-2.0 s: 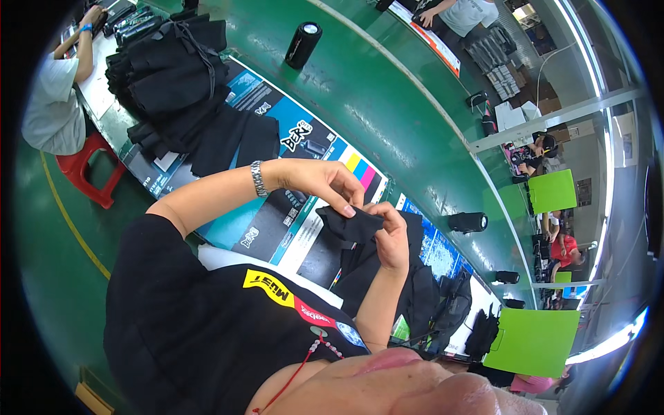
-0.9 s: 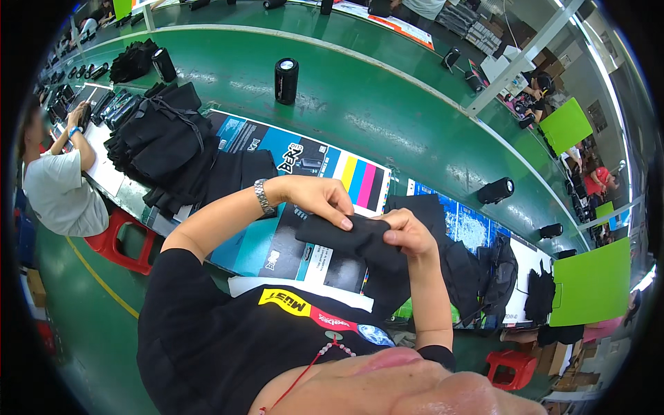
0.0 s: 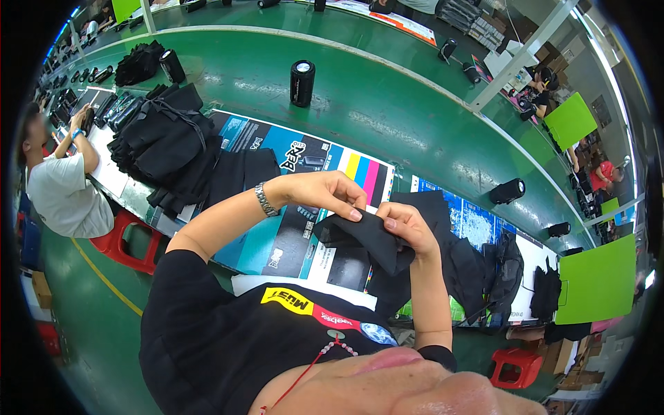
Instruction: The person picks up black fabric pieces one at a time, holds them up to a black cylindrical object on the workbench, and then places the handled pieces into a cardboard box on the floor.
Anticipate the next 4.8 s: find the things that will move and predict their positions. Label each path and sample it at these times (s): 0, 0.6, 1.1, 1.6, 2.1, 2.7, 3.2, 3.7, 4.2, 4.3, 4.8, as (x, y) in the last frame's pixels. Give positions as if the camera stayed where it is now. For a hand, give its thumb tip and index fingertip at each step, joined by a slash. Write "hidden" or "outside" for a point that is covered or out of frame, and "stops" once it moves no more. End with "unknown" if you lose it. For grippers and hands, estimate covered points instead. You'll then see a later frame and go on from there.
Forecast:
black fabric sleeve: (363, 237) (343, 200) (336, 89) (338, 77) (337, 91) (358, 110) (351, 111) (359, 128) (353, 126) (358, 127) (370, 129)
black cylindrical speaker: (302, 83) (302, 83) (302, 83) (302, 83) (320, 81) (354, 91) (352, 90) (369, 108) (360, 108) (366, 109) (373, 118)
left hand: (359, 219)/(356, 223) (350, 165)/(352, 169) (319, 76)/(326, 76) (324, 70)/(326, 73) (345, 71)/(346, 79) (362, 88)/(360, 95) (343, 85)/(348, 86) (356, 79)/(377, 104) (345, 77)/(365, 98) (359, 81)/(371, 102) (382, 99)/(375, 109)
right hand: (386, 217)/(383, 229) (378, 188)/(366, 190) (354, 81)/(353, 79) (353, 82)/(349, 82) (353, 89)/(351, 98) (374, 109)/(373, 114) (368, 116)/(373, 121) (367, 133)/(371, 133) (364, 108)/(370, 104) (369, 106)/(371, 104) (380, 108)/(382, 124)

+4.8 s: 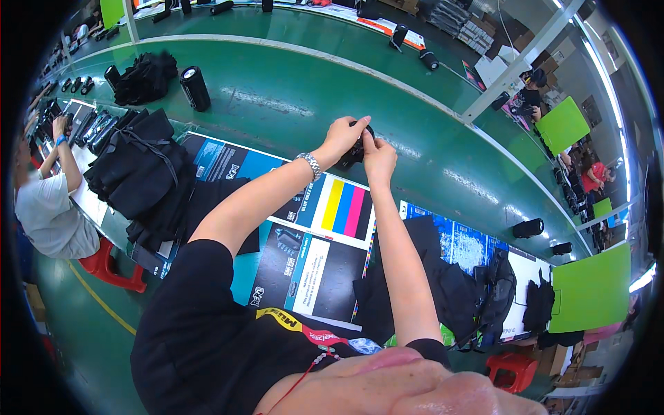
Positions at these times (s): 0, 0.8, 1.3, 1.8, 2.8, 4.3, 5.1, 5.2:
black fabric sleeve: (354, 153) (371, 131) (387, 128) (401, 131) (407, 168) stops
black cylindrical speaker: (355, 148) (361, 133) (384, 146) (394, 149) (409, 166) stops
black fabric sleeve: (247, 234) (247, 234) (247, 234) (247, 234) (247, 234) (274, 240) (256, 139) (261, 125)
left hand: (367, 118)/(359, 129) (315, 113)/(328, 114) (374, 124)/(378, 113) (370, 106)/(371, 102) (342, 125)/(345, 128) (273, 218)/(277, 209) (251, 122)/(257, 123) (251, 105)/(256, 106)
right hand: (365, 129)/(368, 145) (371, 129)/(373, 123) (356, 142)/(384, 130) (406, 141)/(396, 131) (429, 157)/(416, 160) (303, 221)/(293, 214) (287, 116)/(281, 118) (291, 108)/(286, 110)

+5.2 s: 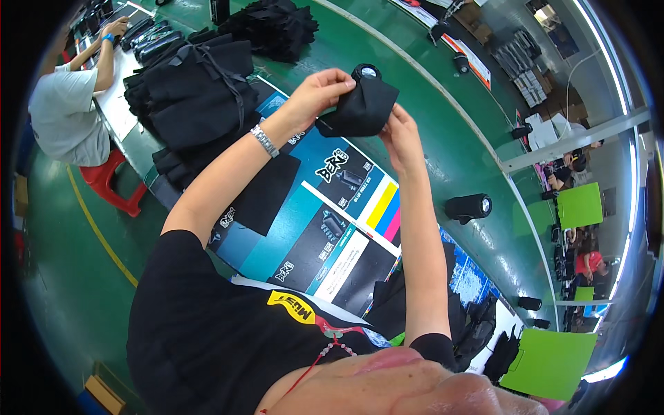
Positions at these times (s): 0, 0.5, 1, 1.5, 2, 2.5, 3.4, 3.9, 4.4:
black fabric sleeve: (360, 109) (371, 85) (373, 96) (381, 103) (367, 116) (391, 133) (434, 136) (430, 146) (442, 146)
black cylindrical speaker: (365, 77) (365, 77) (383, 109) (388, 112) (381, 108) (409, 125) (444, 147) (442, 156) (451, 166)
left hand: (353, 83)/(355, 85) (360, 70)/(362, 74) (366, 72)/(360, 80) (387, 83)/(391, 90) (364, 89)/(374, 95) (396, 85)/(410, 111) (371, 94)/(386, 106) (445, 133)/(437, 129) (453, 145)/(452, 137)
right hand: (385, 103)/(379, 102) (391, 84)/(389, 86) (383, 95)/(378, 96) (393, 110)/(387, 111) (391, 127)/(389, 128) (402, 132)/(395, 136) (436, 134)/(445, 142) (427, 145)/(451, 148) (432, 147)/(434, 145)

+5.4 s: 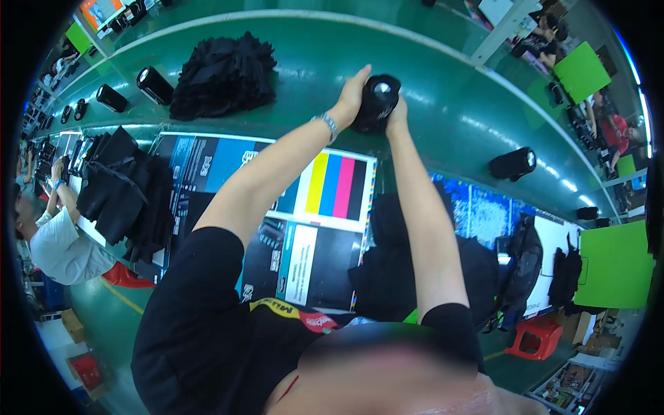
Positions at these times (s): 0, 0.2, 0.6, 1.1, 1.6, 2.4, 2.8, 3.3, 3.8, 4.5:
black fabric sleeve: (377, 102) (384, 91) (375, 99) (370, 110) (426, 146) stops
black cylindrical speaker: (376, 106) (382, 102) (373, 102) (373, 104) (429, 144) stops
tied bundle of black fabric: (224, 77) (224, 77) (224, 77) (224, 77) (224, 77) (267, 81) (282, 81) (278, 70) (102, 161) (159, 315)
left hand: (362, 62)/(376, 81) (353, 49)/(386, 70) (361, 49)/(381, 78) (358, 68)/(367, 89) (292, 40)/(284, 33) (248, 72)/(249, 82) (260, 70)/(265, 74) (238, 67)/(245, 65) (83, 228)/(67, 215) (157, 341)/(156, 335)
right hand: (394, 83)/(380, 81) (410, 77)/(389, 73) (403, 84)/(381, 75) (388, 96)/(383, 87) (454, 105)/(441, 103) (313, 112)/(319, 119) (315, 112)/(319, 121) (322, 110)/(321, 119) (332, 107)/(326, 114) (333, 102)/(332, 106)

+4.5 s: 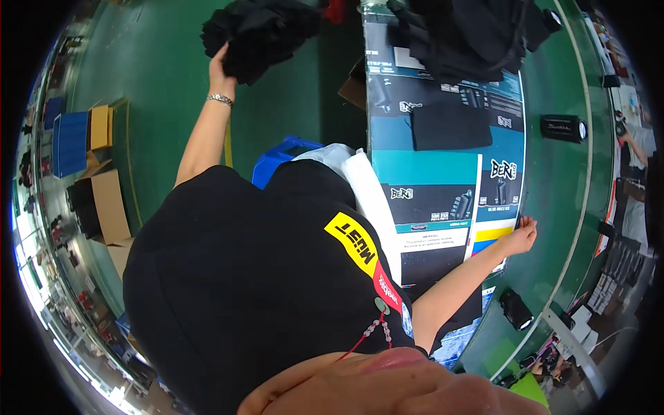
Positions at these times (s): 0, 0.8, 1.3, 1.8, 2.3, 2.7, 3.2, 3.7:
tied bundle of black fabric: (261, 36) (372, 86) hidden hidden hidden (282, 112) (278, 107) (281, 124)
open cardboard box: (354, 85) (354, 85) hidden hidden hidden (307, 88) (291, 82) (291, 82)
left hand: (227, 44)/(234, 40) (370, 89)/(367, 87) (359, 66)/(348, 60) (337, 77)/(326, 77) (329, 82)/(317, 82) (271, 112)/(261, 114) (266, 109)/(261, 113) (272, 129)/(271, 137)
right hand: (535, 219)/(530, 215) (533, 225)/(528, 226) (525, 226)/(520, 228) (526, 228)/(519, 231) (525, 230)/(518, 230) (532, 230)/(527, 229) (531, 229)/(525, 230) (532, 225)/(525, 226)

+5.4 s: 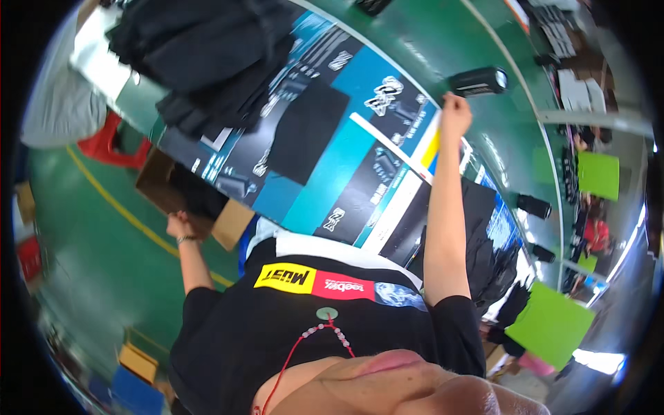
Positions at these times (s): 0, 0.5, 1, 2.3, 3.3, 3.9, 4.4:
open cardboard box: (192, 197) (327, 344) (327, 344) hidden hidden hidden hidden
black fabric sleeve: (308, 130) (308, 130) (415, 144) (502, 148) (504, 129) (509, 132) (491, 135)
black cylindrical speaker: (478, 82) (478, 82) (478, 82) (478, 82) (478, 82) (486, 130) (491, 129)
left hand: (177, 210)/(180, 209) (221, 78)/(223, 61) (403, 120)/(404, 115) (509, 127)/(506, 123) (507, 115)/(509, 120) (511, 120)/(512, 127) (497, 117)/(494, 116)
right hand: (450, 94)/(449, 96) (489, 136)/(482, 134) (456, 150)/(444, 139) (514, 144)/(514, 140) (511, 127)/(505, 126) (512, 137)/(508, 134) (504, 142)/(500, 141)

